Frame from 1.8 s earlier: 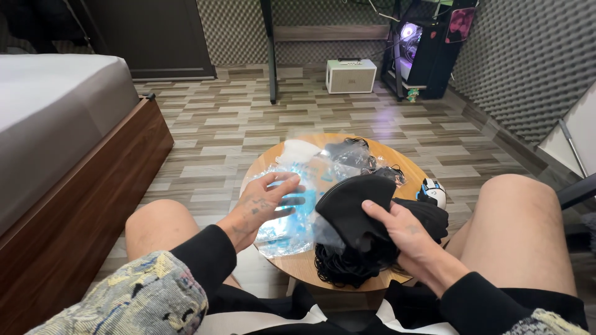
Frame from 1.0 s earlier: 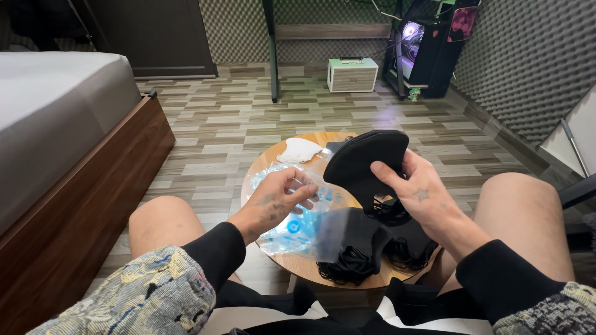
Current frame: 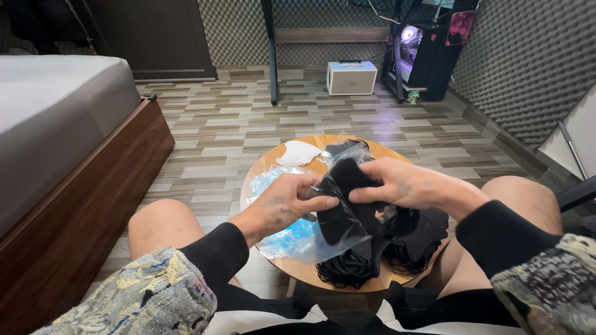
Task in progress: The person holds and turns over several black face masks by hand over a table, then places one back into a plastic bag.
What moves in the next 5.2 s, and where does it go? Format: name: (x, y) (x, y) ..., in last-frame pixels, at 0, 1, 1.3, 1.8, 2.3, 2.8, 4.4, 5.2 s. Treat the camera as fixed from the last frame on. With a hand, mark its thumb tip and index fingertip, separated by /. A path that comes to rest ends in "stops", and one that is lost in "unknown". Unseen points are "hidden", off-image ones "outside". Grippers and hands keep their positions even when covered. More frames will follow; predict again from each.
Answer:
stack of black face masks: (349, 198) (346, 189) (334, 193) (324, 192) (313, 180) (353, 190) hidden hidden
clear plastic bag: (328, 221) (346, 192) (339, 191) (330, 190) (313, 172) (353, 177) hidden hidden
left hand: (340, 204)/(339, 195) (319, 180)/(308, 178) (333, 185)/(328, 182) (332, 183)/(321, 188) (311, 169)/(302, 169) (332, 183)/(337, 183) (280, 193)/(280, 195) (274, 199)/(274, 200)
right hand: (346, 199)/(350, 199) (364, 183)/(365, 186) (337, 183)/(341, 187) (345, 185)/(348, 196) (376, 200)/(370, 206) (377, 182)/(368, 184) outside outside

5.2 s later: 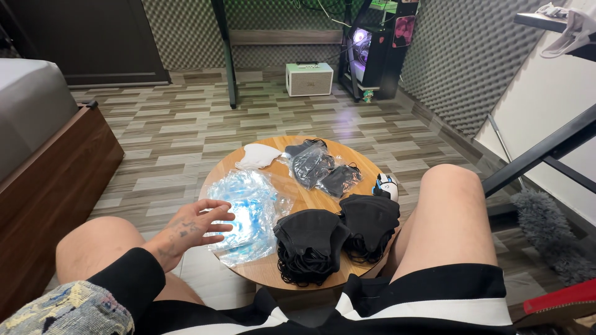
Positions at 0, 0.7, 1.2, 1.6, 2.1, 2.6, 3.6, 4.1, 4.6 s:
black face mask: (310, 230) (310, 230) (310, 230) (310, 230) (310, 230) (310, 230) (314, 219) (284, 208) (264, 203)
left hand: (229, 207)/(231, 209) (232, 208)/(233, 210) (234, 209)/(235, 210) (237, 214)/(236, 215) (246, 214)/(243, 214) (239, 223)/(243, 222) (248, 217)/(250, 217) (285, 200)/(282, 203) (262, 188)/(264, 196)
right hand: (562, 232)/(554, 231) (547, 234)/(540, 233) unknown

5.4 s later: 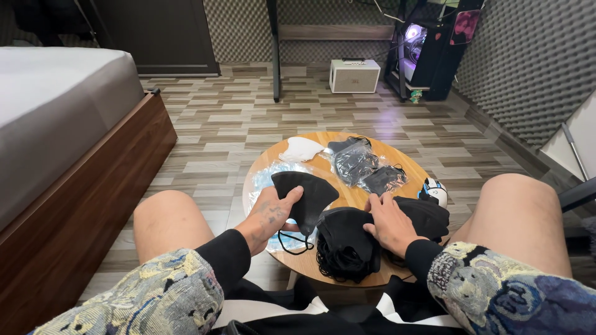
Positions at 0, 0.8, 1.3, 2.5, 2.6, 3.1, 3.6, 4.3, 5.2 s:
black face mask: (347, 229) (381, 193) (324, 199) (332, 194) (332, 194) (330, 195) (311, 187) (308, 187) (306, 189)
black face mask: hidden hidden hidden hidden hidden hidden (346, 229) (346, 229) (369, 189)
left hand: (300, 186)/(294, 194) (297, 186)/(294, 194) (317, 183)/(319, 196) (300, 163)/(305, 166) (301, 160)/(305, 163) (317, 168)/(324, 186) (301, 177)/(306, 192) (298, 177)/(303, 191) (296, 178)/(300, 193)
right hand: (365, 227)/(370, 212) (395, 184)/(395, 180) (338, 187)/(340, 185) (341, 179)/(334, 187) (340, 179)/(333, 187) (338, 180)/(333, 186) (351, 207)/(357, 208) (367, 224)/(375, 213) (375, 168)/(375, 167)

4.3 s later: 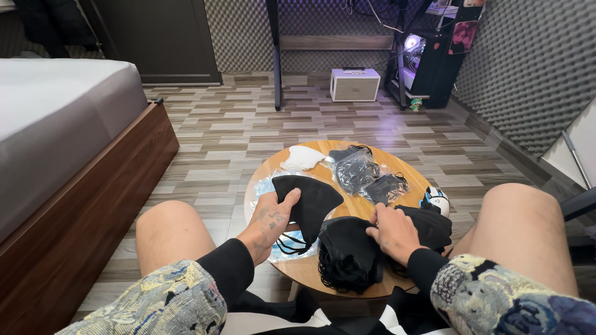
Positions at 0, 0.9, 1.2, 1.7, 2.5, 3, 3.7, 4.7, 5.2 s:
black face mask: (348, 239) (370, 200) (325, 200) (325, 199) (339, 214) (335, 211) (319, 203) (310, 201) hidden
black face mask: hidden hidden hidden hidden hidden hidden (352, 238) (375, 222) (331, 200)
left hand: (300, 188)/(304, 201) (298, 189)/(302, 204) (310, 189)/(314, 207) (300, 163)/(326, 198) (307, 178)/(312, 180) (329, 200)/(340, 212) (311, 195)/(314, 211) (301, 196)/(303, 209) (329, 193)/(331, 214)
right hand: (369, 234)/(377, 223) (377, 178)/(376, 178) (342, 185)/(343, 183) (338, 186)/(344, 184) (350, 193)/(341, 196) (346, 181)/(340, 192) (364, 242)/(374, 229) (386, 204)/(387, 203) (342, 185)/(345, 182)

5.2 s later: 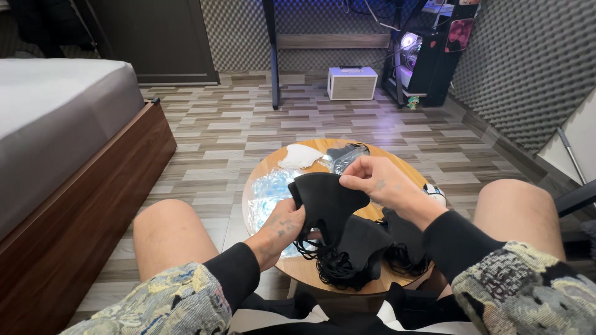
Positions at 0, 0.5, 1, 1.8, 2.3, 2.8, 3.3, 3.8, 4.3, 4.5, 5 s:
black face mask: (330, 198) (331, 207) (331, 204) (333, 204) (315, 195) (318, 196) (317, 198) (314, 197) (305, 199) hidden hidden
black face mask: hidden hidden hidden hidden (350, 236) (350, 236) (352, 231) (361, 216) (356, 221) (337, 212) (335, 209)
left hand: (328, 191)/(329, 212) (313, 181)/(331, 213) (322, 175)/(325, 197) (303, 164)/(317, 174) (311, 182)/(313, 196) (311, 185)/(315, 199) (310, 185)/(313, 199) (308, 185)/(309, 198) (306, 189)/(305, 204) (315, 189)/(316, 207) (339, 189)/(337, 214)
right hand: (341, 183)/(343, 180) (342, 193)/(345, 191) (343, 179)/(334, 177) (346, 183)/(337, 182) (357, 192)/(354, 196) (360, 240)/(367, 224) (362, 223)/(368, 225) (372, 201)/(371, 197) (357, 199)/(355, 202) (344, 197)/(348, 196) (338, 194)/(347, 194)

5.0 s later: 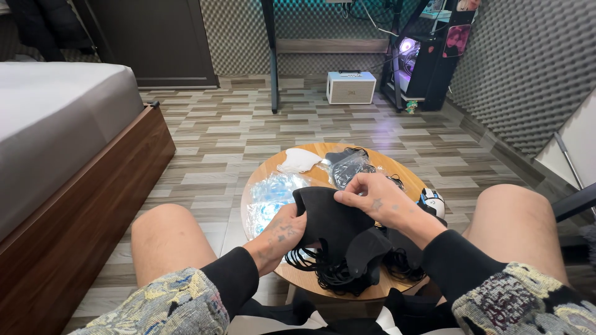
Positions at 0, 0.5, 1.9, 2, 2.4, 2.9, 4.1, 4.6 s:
black face mask: (333, 214) (327, 210) (318, 210) (312, 206) (314, 206) (313, 207) (311, 208) hidden
black face mask: hidden hidden hidden (348, 242) (348, 242) (348, 242) (376, 196) (328, 216)
left hand: (337, 194)/(335, 219) (312, 187)/(321, 210) (318, 193)/(314, 206) (313, 194)/(309, 206) (313, 193)/(311, 205) (314, 194)/(309, 206) (309, 195)/(307, 205) (315, 199)/(315, 212)
right hand: (336, 199)/(346, 199) (337, 186)/(338, 187) (357, 187)/(345, 196) (355, 206)/(353, 210) (354, 247)/(363, 229) (360, 248)/(368, 233) (392, 192)/(390, 186) (339, 202)/(340, 197)

